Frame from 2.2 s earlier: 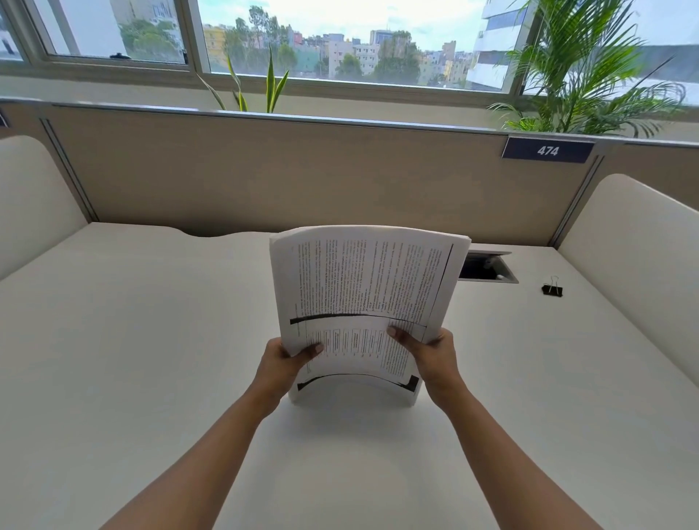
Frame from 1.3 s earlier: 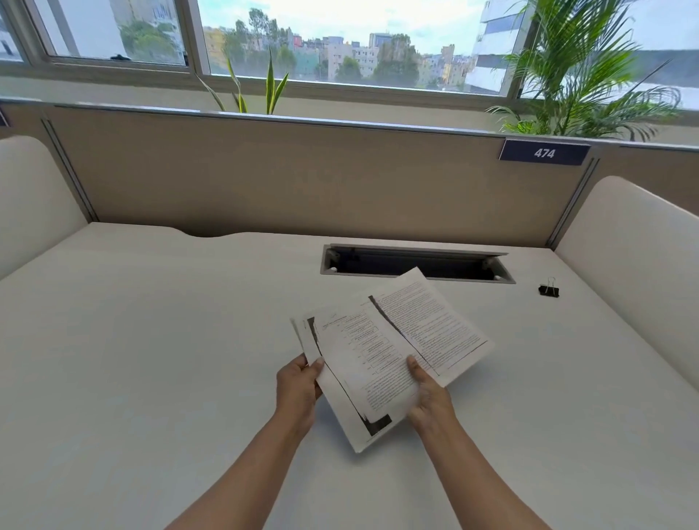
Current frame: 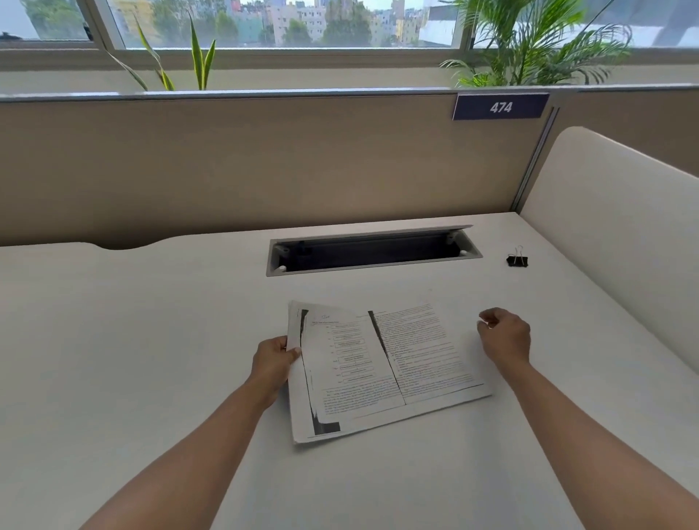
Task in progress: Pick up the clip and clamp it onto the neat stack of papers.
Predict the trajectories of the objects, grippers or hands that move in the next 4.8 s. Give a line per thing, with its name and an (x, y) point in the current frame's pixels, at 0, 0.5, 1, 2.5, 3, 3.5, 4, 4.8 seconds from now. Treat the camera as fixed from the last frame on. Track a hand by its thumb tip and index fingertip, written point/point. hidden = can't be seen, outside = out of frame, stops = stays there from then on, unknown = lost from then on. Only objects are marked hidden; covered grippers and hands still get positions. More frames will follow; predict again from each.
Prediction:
stack of printed papers: (382, 366) (408, 332) (404, 321) (334, 439) (314, 466) stops
black binder clip: (518, 261) (518, 261) (510, 255) (435, 367) (341, 436) (347, 432) (345, 405) (337, 395)
left hand: (298, 351)/(303, 342) (334, 312)/(338, 306) (335, 300)/(341, 295) (232, 429)/(244, 419) (205, 460)/(218, 448) stops
right hand: (484, 323)/(483, 316) (505, 276)/(513, 255) (504, 257)/(518, 239) (445, 354)/(437, 355) (352, 419)/(347, 414) (350, 412)/(362, 428) (363, 400)/(359, 416) (338, 406)/(343, 413)

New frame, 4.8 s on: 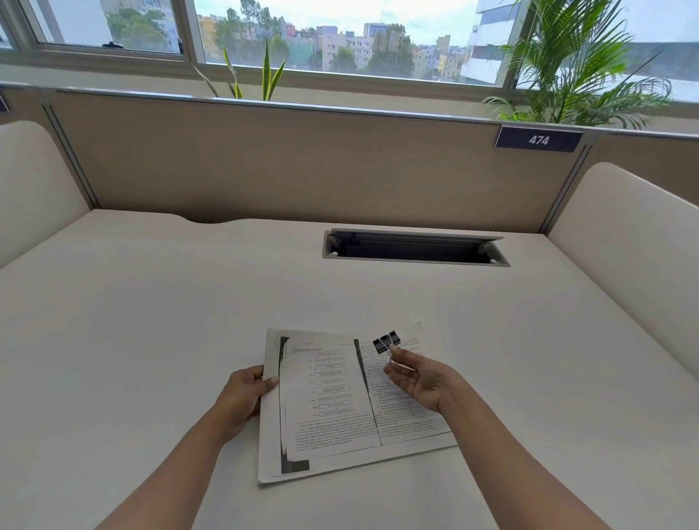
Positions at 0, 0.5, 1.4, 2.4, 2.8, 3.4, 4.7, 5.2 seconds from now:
stack of printed papers: (358, 400) (362, 400) (369, 399) (372, 394) (370, 390) (369, 386) (365, 395) (366, 397)
black binder clip: (387, 342) (364, 353) (368, 326) (373, 282) (395, 230) (342, 287) (325, 309) (322, 310)
left hand: (276, 381)/(286, 373) (282, 379)/(292, 372) (289, 355)/(293, 355) (292, 345)/(296, 337) (293, 340)/(298, 331) (298, 330)/(303, 315) (300, 325)/(317, 306) (300, 328)/(311, 306)
right hand: (387, 350)/(390, 356) (365, 357)/(373, 362) (372, 337)/(368, 342) (377, 303)/(383, 292) (403, 262)/(388, 246) (357, 299)/(359, 282) (342, 311)/(340, 290) (335, 317)/(330, 285)

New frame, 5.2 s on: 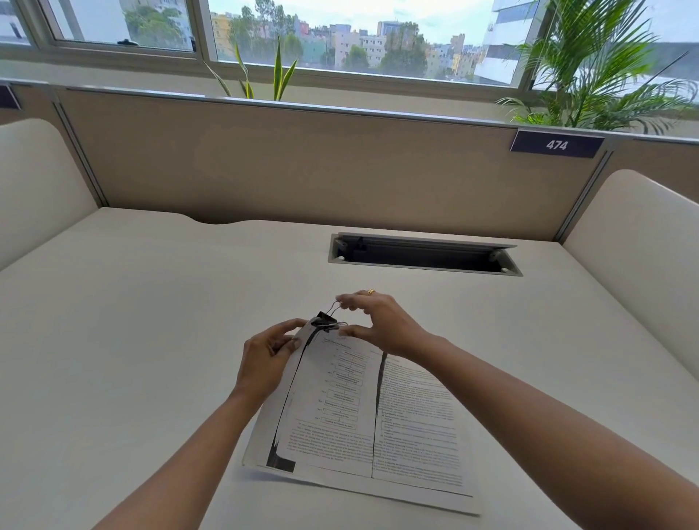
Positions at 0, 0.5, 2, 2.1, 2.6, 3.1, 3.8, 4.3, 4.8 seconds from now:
stack of printed papers: (368, 415) (376, 426) (378, 429) (379, 430) (377, 432) (375, 420) (364, 399) (359, 403) (363, 393)
black binder clip: (325, 321) (326, 324) (324, 325) (323, 325) (322, 325) (309, 323) (283, 326) (280, 337) (294, 328)
left hand: (302, 339)/(313, 318) (306, 347)/(310, 325) (306, 349)/(313, 325) (308, 349)/(314, 324) (307, 348)/(314, 324) (296, 350)/(296, 324) (277, 354)/(273, 337) (273, 357)/(268, 352) (270, 402)/(272, 384)
right hand: (339, 329)/(335, 295) (333, 317)/(334, 299) (326, 312)/(324, 307) (325, 312)/(324, 307) (323, 312)/(323, 307) (344, 337)/(349, 320) (430, 342)/(434, 341) (431, 382)/(425, 375) (444, 386)/(440, 383)

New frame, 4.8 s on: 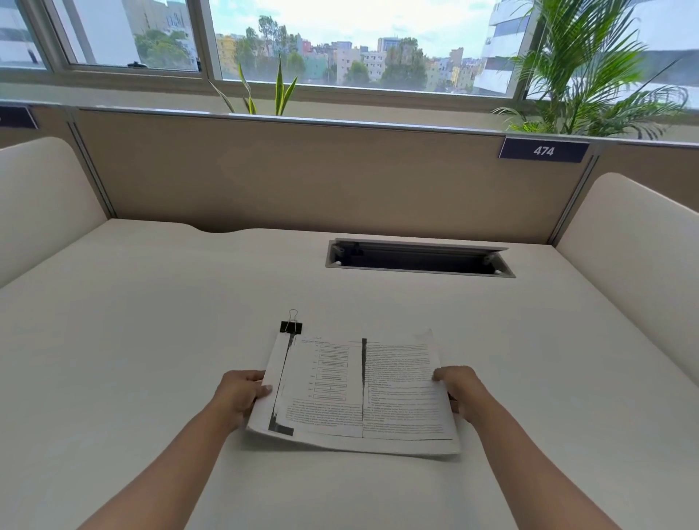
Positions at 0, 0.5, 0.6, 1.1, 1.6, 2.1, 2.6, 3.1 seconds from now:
stack of printed papers: (357, 389) (361, 389) (361, 389) (332, 342) (202, 273) (125, 256) (121, 261) (121, 261)
black binder clip: (291, 327) (290, 332) (289, 332) (265, 286) (141, 224) (76, 215) (78, 224) (80, 224)
left hand: (267, 397)/(270, 382) (263, 404)/(274, 390) (263, 401)/(270, 386) (237, 351)/(240, 332) (109, 279)/(121, 266) (48, 258)/(53, 247) (55, 259)/(59, 251) (82, 263)/(78, 255)
right hand: (435, 382)/(431, 379) (455, 409)/(441, 398) (454, 408)/(441, 392) (419, 360)/(412, 342) (272, 291)/(274, 279) (186, 269)/(188, 258) (167, 268)/(176, 259) (129, 276)/(153, 263)

